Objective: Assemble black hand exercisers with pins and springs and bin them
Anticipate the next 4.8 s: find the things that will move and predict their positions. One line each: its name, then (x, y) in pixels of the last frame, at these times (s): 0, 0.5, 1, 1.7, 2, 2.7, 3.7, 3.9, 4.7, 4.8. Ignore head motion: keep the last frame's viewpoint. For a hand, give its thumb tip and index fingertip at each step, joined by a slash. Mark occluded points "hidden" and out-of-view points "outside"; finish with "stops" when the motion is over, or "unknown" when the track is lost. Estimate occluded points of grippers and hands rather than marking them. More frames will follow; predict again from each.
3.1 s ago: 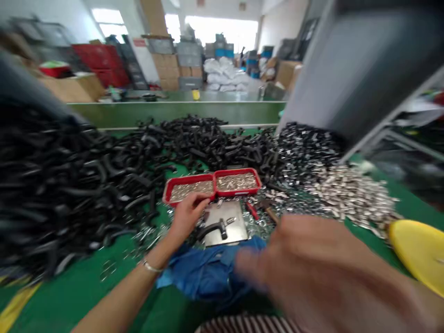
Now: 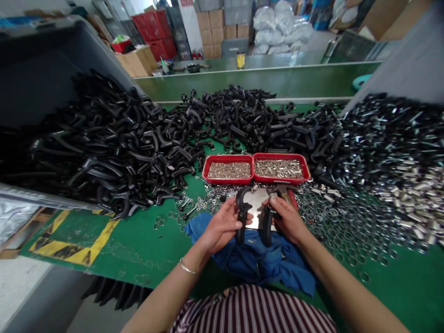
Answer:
black handle with metal fitting: (266, 222) (266, 232) (268, 236) (265, 250) (267, 252) (258, 223) stops
black hooked handle: (241, 214) (246, 218) (251, 211) (253, 233) (250, 226) (245, 214) (245, 214) (245, 214) (253, 203) (252, 203)
left hand: (244, 218)/(242, 201) (255, 201)/(256, 209) (261, 211)/(258, 215) (265, 247)/(259, 211) unknown
right hand: (271, 198)/(265, 205) (265, 205)/(269, 212) (266, 208)/(270, 215) (263, 227)/(261, 232) (264, 219)/(258, 215) (269, 166)/(270, 167) (265, 195)/(267, 200) (264, 194)/(265, 199) (264, 197)/(261, 197) (260, 196)/(258, 197)

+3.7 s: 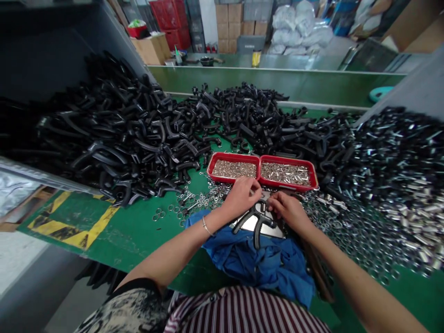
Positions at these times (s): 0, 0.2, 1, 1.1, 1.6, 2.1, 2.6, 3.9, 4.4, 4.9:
black handle with metal fitting: (258, 228) (258, 228) (257, 228) (257, 227) (267, 220) (265, 217) (264, 219) (252, 211) (249, 209) (248, 209)
black hooked handle: (245, 217) (245, 217) (255, 206) (255, 205) (253, 205) (257, 200) (255, 202) (262, 223) (262, 215) (261, 218)
wooden-handled hammer: (310, 252) (310, 252) (310, 252) (310, 252) (308, 247) (318, 242) (318, 235) (341, 237) stops
small red hand tool: (299, 205) (299, 205) (299, 205) (299, 205) (299, 205) (299, 205) (299, 205) (289, 201) (302, 191) (285, 193)
blue cloth: (255, 259) (255, 259) (255, 259) (255, 259) (255, 259) (255, 259) (255, 259) (255, 259) (244, 254) (246, 265)
left hand: (258, 187)/(258, 188) (246, 197)/(247, 199) (254, 208)/(254, 210) (255, 209)/(254, 210) (267, 227)/(261, 217) (258, 222)/(263, 209) (260, 224)/(263, 209) (256, 216)/(256, 205) (263, 296)/(268, 271) (253, 214)/(253, 198)
right hand: (270, 200)/(271, 205) (268, 198)/(269, 203) (268, 201)/(265, 201) (265, 199)/(262, 200) (291, 217)/(297, 210) (296, 217)/(299, 211) (302, 222)/(295, 207) (289, 206)/(294, 206) (292, 195)/(294, 195) (276, 192)/(277, 193)

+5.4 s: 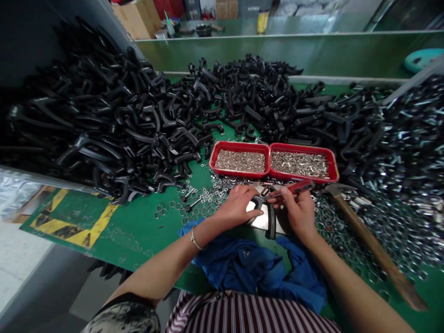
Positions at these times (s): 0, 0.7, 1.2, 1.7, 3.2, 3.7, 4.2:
black handle with metal fitting: (255, 207) (256, 212) (253, 215) (256, 212) (253, 217) (255, 213) (256, 209)
wooden-handled hammer: (368, 240) (368, 240) (361, 232) stops
small red hand tool: (293, 190) (274, 188) (304, 206) stops
left hand: (263, 213)/(262, 197) (263, 213)/(260, 197) (263, 203)/(262, 186) unknown
right hand: (284, 189)/(284, 190) (268, 191)/(271, 193) (314, 196)/(317, 195) (251, 161)/(252, 162) (273, 211)/(266, 209) (347, 223)/(349, 220) (352, 230)/(356, 226)

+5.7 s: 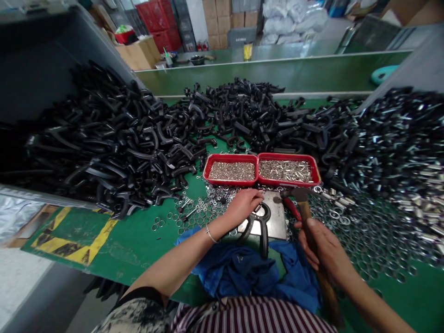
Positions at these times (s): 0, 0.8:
right hand: (310, 222)/(297, 225) (305, 225)/(301, 236)

